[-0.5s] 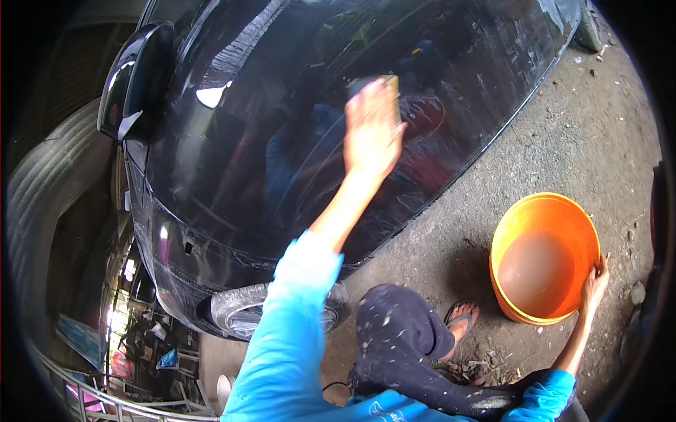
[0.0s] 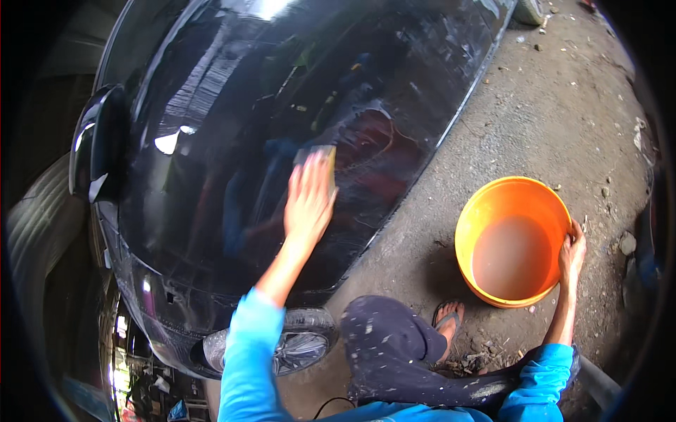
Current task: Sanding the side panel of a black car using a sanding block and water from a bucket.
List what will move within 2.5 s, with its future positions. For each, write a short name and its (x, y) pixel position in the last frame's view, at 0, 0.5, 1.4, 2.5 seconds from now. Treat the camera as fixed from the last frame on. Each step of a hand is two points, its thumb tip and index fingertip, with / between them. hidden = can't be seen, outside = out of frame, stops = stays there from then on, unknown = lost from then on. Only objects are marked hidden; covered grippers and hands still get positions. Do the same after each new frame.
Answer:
yellow sanding block with grey sandpaper: (317, 162) (298, 229) (290, 261) (303, 273)
left hand: (335, 193)/(323, 161) (315, 241)/(309, 215) (291, 282)/(288, 258) (319, 283)/(311, 263)

